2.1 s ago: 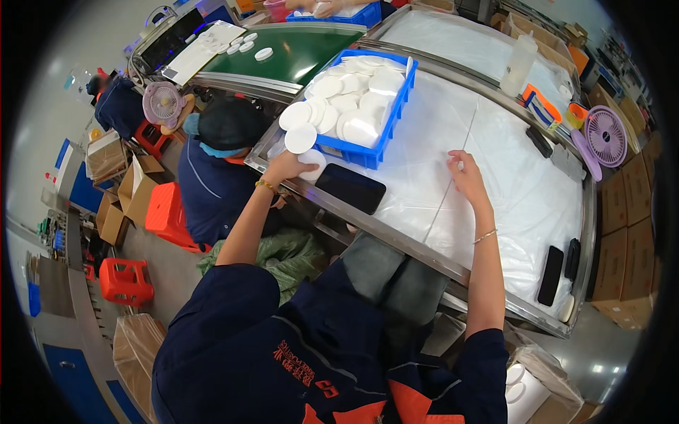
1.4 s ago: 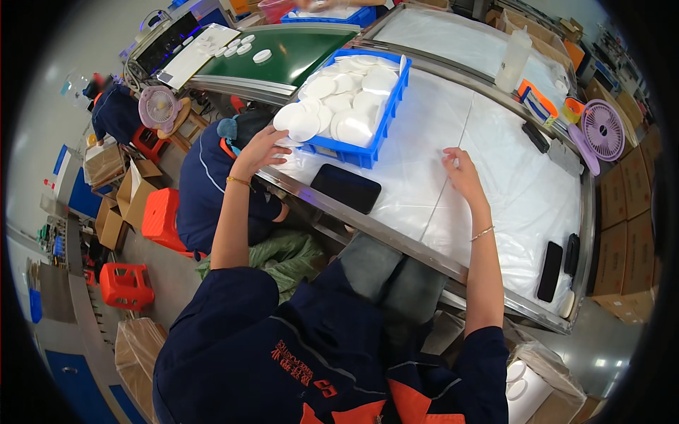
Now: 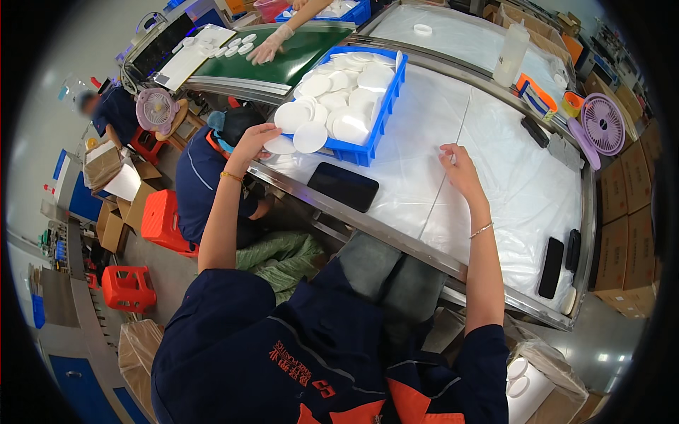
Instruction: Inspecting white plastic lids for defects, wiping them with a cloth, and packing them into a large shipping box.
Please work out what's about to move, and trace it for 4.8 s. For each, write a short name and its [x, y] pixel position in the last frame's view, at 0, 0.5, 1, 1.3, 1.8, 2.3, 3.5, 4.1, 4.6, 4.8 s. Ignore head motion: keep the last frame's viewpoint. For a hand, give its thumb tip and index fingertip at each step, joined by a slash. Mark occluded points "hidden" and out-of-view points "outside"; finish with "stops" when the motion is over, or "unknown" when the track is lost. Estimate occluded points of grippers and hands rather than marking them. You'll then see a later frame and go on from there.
white round liner disc: [310, 137] [310, 137] [310, 137] [310, 137] [304, 121] hidden hidden hidden hidden hidden
bunch of white liner discs: [280, 143] [265, 109] [311, 97] hidden hidden hidden hidden hidden hidden hidden
left hand: [280, 129]/[282, 130] [260, 110]/[259, 113] [315, 99]/[302, 82] [310, 167]/[306, 137] [292, 127]/[295, 121] [323, 103]/[316, 85] [346, 86]/[338, 77] [337, 66]/[330, 56] [347, 76]/[345, 68] [336, 65]/[340, 67]
right hand: [441, 156]/[443, 150] [423, 163]/[424, 154] [433, 162]/[432, 156] stops

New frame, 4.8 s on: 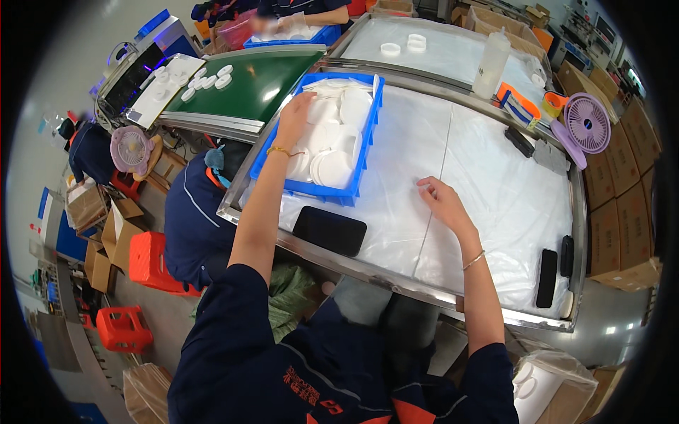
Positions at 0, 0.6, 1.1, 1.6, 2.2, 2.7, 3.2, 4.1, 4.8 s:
white round liner disc: hidden hidden hidden [320, 110] [311, 103] [308, 106] [297, 94] [416, 141] [439, 152]
left hand: [309, 96]/[314, 97] [326, 109]/[324, 95] [324, 104]/[314, 94] [330, 117]/[317, 96] [321, 111]/[314, 94] [316, 107]/[312, 92] [302, 97]/[300, 90] [424, 140]/[421, 134] [418, 143]/[415, 141]
right hand: [423, 192]/[421, 187] [422, 192]/[421, 187] [422, 192]/[421, 187] [422, 192]/[421, 187] [422, 193]/[421, 187] [421, 193]/[420, 189] [421, 193]/[420, 189] [423, 189]/[425, 180] [448, 165]/[445, 174]

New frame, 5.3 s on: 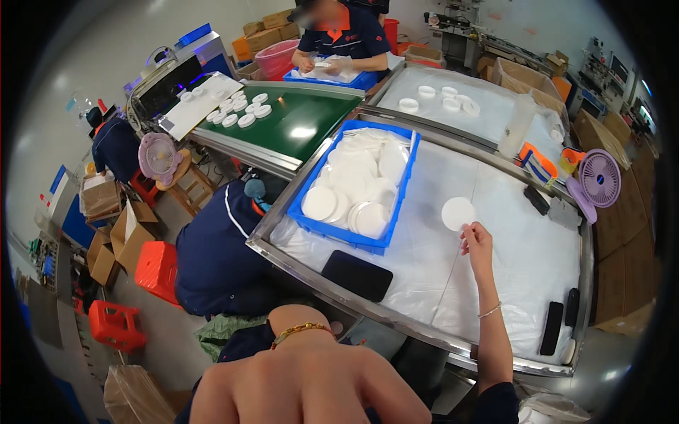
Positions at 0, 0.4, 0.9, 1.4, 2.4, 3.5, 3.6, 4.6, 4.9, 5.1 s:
white round liner disc: [458, 214] [458, 214] [454, 214] [463, 212] [462, 218] [464, 234] [463, 235] [482, 224] [494, 219] [496, 223]
white plastic lid with logo: hidden hidden hidden hidden [265, 119] [265, 119] [265, 119] [440, 185] [479, 216] [480, 220]
right hand: [465, 225]/[463, 234] [466, 224]/[463, 234] [463, 224]/[461, 233] [470, 223]/[466, 231] [471, 226]/[469, 227] [453, 245]/[470, 222] [452, 247]/[469, 223] [463, 228]/[486, 204] [495, 218]/[493, 203] [510, 218]/[481, 210]

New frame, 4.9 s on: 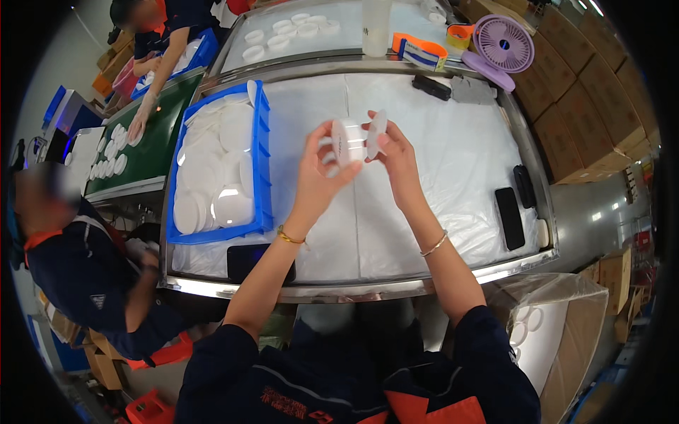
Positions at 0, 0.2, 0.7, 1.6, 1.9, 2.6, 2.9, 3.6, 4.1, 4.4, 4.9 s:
white plastic lid with logo: [347, 143] [349, 148] [359, 155] [353, 150] [350, 148] [343, 146] [344, 147] [340, 147] [354, 154] [359, 156] [353, 151]
left hand: [350, 149]/[341, 124] [364, 177]/[320, 115] [367, 188]/[326, 119] [366, 178]/[331, 122] [367, 176]/[337, 123] [358, 170]/[328, 123] [361, 170]/[332, 125] [362, 168]/[330, 125] [370, 179]/[344, 131] [370, 181]/[347, 132] [370, 174]/[340, 131]
right hand: [373, 134]/[369, 116] [394, 126]/[356, 130] [403, 136]/[354, 134] [395, 132]/[353, 131] [380, 130]/[361, 123] [376, 138]/[349, 133] [368, 142]/[346, 135] [388, 131]/[353, 152] [383, 131]/[355, 142] [387, 132]/[359, 139] [386, 131]/[371, 145]

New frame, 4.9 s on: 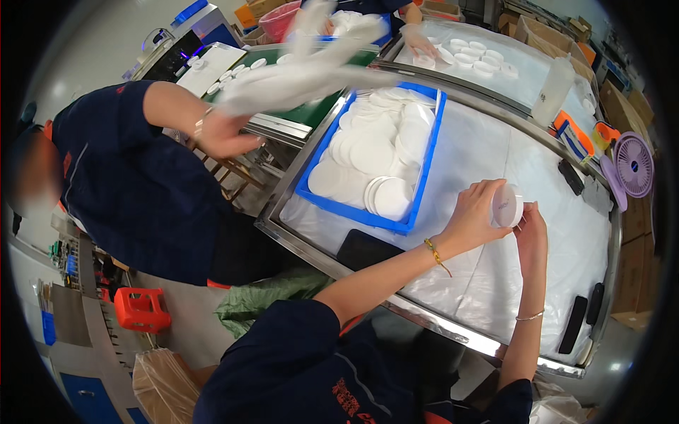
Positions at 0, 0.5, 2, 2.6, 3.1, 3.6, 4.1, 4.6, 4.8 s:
white plastic lid with logo: [506, 206] [492, 219] stops
white plastic lid with logo: hidden [299, 98] [313, 83] [497, 157] [516, 205] [517, 203] [508, 205] [508, 210] [509, 213]
white round liner disc: hidden hidden hidden [526, 188] [516, 202] hidden hidden hidden hidden
left hand: [505, 231]/[502, 182] [491, 237]/[490, 190] [324, 87]/[302, 73] [489, 154]/[495, 144] [495, 186]/[518, 194] [517, 227]/[509, 184] [510, 230]/[508, 177] [507, 230]/[510, 181] [509, 234]/[510, 184]
right hand: [535, 202]/[518, 207] [495, 225]/[497, 225] [421, 183]/[426, 156] [539, 189]/[548, 178] [519, 215]/[527, 198] [532, 215]/[528, 188] [543, 205]/[519, 190] [531, 206]/[518, 200] [532, 208]/[518, 203]

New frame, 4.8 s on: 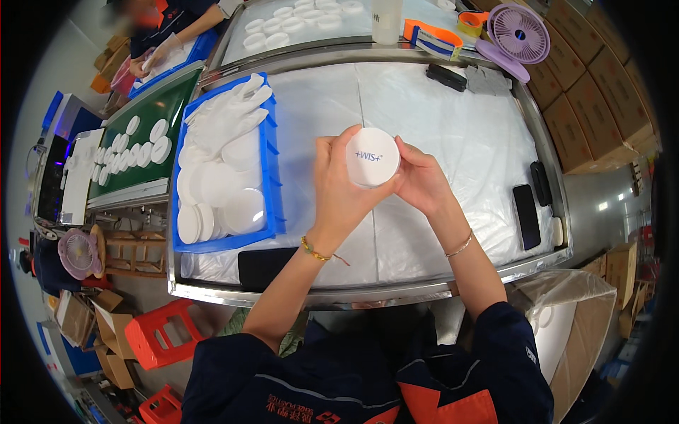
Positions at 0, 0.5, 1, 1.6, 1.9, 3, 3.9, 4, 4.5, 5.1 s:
white plastic lid with logo: [372, 157] [419, 145] [425, 150] stops
white plastic lid with logo: hidden [145, 161] [174, 144] [143, 121] [316, 151] [362, 164] [371, 155] [453, 158] [485, 175] [454, 182]
white round liner disc: hidden hidden [218, 184] [219, 164] [356, 133] hidden hidden hidden hidden hidden
white plastic lid with logo: hidden hidden hidden hidden hidden [162, 153] [162, 153] [162, 153] [175, 150] [177, 151]
left hand: [388, 177]/[356, 127] [196, 146]/[162, 128] [180, 153]/[168, 137] [157, 122]/[135, 116] [337, 171]/[287, 114] [372, 185]/[350, 134] [370, 185]/[326, 126] [307, 176]/[257, 124] [174, 165]/[174, 136] [176, 168]/[178, 139]
right hand: [399, 137]/[380, 140] [413, 157]/[415, 152] [241, 192]/[230, 165] [230, 167]/[237, 155] [369, 117]/[370, 124] [387, 138]/[371, 146] [397, 151]/[394, 150] [446, 148]/[447, 147] [482, 185]/[485, 171] [326, 202]/[316, 176]

